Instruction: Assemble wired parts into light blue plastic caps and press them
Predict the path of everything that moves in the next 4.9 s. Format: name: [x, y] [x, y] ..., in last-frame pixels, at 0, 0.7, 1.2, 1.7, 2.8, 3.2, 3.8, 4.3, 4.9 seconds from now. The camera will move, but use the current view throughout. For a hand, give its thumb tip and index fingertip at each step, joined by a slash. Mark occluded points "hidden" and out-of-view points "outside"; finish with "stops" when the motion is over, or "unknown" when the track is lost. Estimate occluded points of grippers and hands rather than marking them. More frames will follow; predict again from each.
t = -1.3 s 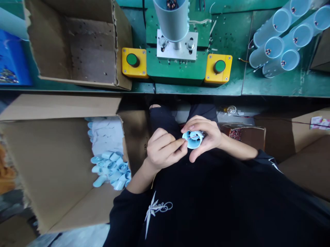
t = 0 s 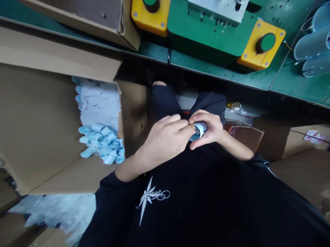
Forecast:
light blue plastic cap: [198, 130] [206, 154] [211, 157] [206, 138] [197, 138] [194, 139] [195, 140] [197, 133] [195, 128]
small part with red and white wires: hidden [191, 144] [192, 145] [196, 131] [198, 140] hidden hidden hidden [196, 130]
left hand: [190, 132]/[188, 134] [187, 142]/[188, 143] [191, 144]/[189, 145] [191, 129]/[194, 128] [197, 137]/[196, 138] [191, 137]/[182, 144] [192, 135]/[186, 144] [194, 137]/[197, 134] [194, 134]/[190, 134]
right hand: [189, 149]/[191, 121] [194, 148]/[196, 156] [196, 147]/[197, 157] [198, 153]/[196, 131] [189, 146]/[188, 130] [187, 147]/[185, 130] [186, 143]/[184, 130] [187, 139]/[188, 122] [186, 135]/[188, 119]

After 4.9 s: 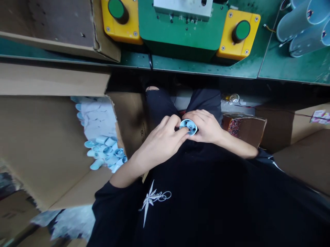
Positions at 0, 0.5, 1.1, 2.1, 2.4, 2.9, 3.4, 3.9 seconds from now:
light blue plastic cap: [189, 128] [192, 124] [192, 123] [192, 122] [193, 126] [197, 126] [193, 119] [190, 119]
small part with red and white wires: [189, 129] [194, 124] [194, 124] [195, 123] [195, 125] [194, 123] [194, 121] [195, 117]
left hand: [187, 134]/[184, 134] [188, 127]/[184, 121] [182, 132]/[191, 127] [186, 130]/[193, 128] [183, 128]/[190, 122] [190, 122]/[191, 128] [192, 124]/[198, 119] [191, 115]/[192, 113]
right hand: [180, 136]/[181, 119] [184, 130]/[184, 114] [184, 127]/[185, 113] [183, 128]/[185, 112] [183, 129]/[183, 111] [184, 125]/[182, 110] [184, 124]/[183, 105] [184, 119]/[182, 105]

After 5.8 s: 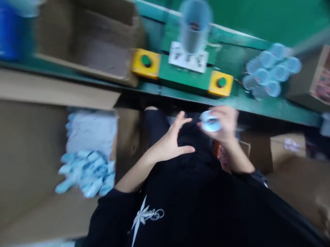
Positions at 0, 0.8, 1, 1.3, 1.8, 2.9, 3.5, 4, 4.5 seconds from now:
light blue plastic cap: [210, 121] hidden hidden hidden hidden [252, 84] stops
light blue plastic cap: hidden hidden hidden hidden hidden [176, 153] [189, 137] [184, 138] [182, 139]
small part with red and white wires: hidden hidden hidden hidden hidden hidden [164, 134] [174, 146] [176, 146]
left hand: [192, 148]/[186, 114] [126, 122]/[127, 126] [112, 124]/[116, 130] [116, 136]/[115, 141] [115, 147]/[112, 151] [163, 136]/[177, 124] [162, 137]/[163, 140] [175, 144]/[173, 150] [175, 145]/[174, 151]

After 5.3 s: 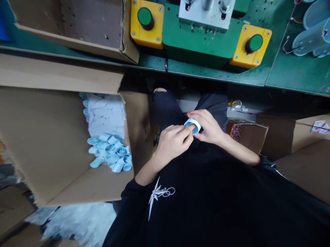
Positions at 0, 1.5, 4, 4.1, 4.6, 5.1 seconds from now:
light blue plastic cap: [193, 126] [192, 125] [316, 60] stops
light blue plastic cap: hidden hidden [164, 140] [179, 135] [196, 126] [196, 125]
small part with orange wires: hidden hidden [161, 127] [170, 126] [177, 119] [185, 133]
left hand: [188, 130]/[193, 130] [195, 125]/[186, 113] [157, 134]/[162, 129] [173, 133]/[176, 127] [174, 125]/[177, 122] [185, 132]/[186, 136]

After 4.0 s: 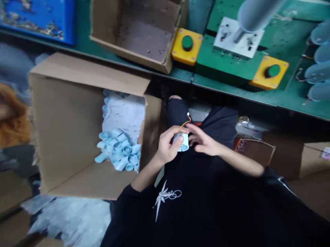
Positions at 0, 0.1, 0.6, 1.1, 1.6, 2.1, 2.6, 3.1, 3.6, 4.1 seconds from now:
light blue plastic cap: [182, 142] [194, 139] [211, 134] [211, 133] [209, 134] [207, 135] [206, 136] [202, 134] [196, 143] [194, 151]
small part with orange wires: [181, 130] [189, 130] [195, 125] [201, 139] [202, 140] [207, 137] hidden hidden hidden hidden
left hand: [177, 136]/[181, 132] [192, 137]/[195, 132] [192, 130]/[195, 128] [201, 138]/[201, 141] [201, 139]/[200, 144] [205, 140]/[205, 141] [206, 134]/[205, 131] [208, 135]/[202, 119] [201, 147]/[201, 127] [198, 153]/[198, 133]

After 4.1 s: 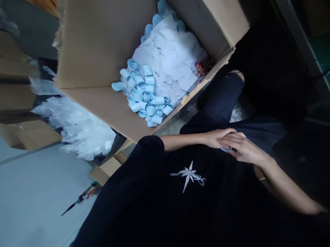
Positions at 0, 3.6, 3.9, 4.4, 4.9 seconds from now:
light blue plastic cap: hidden [225, 136] [271, 166] outside [320, 165]
small part with white wires: hidden hidden [255, 139] [267, 122] [325, 195]
left hand: [228, 151]/[239, 133] [217, 136]/[222, 116] [258, 136]/[265, 120] [261, 127]/[261, 129] [320, 181]/[328, 192]

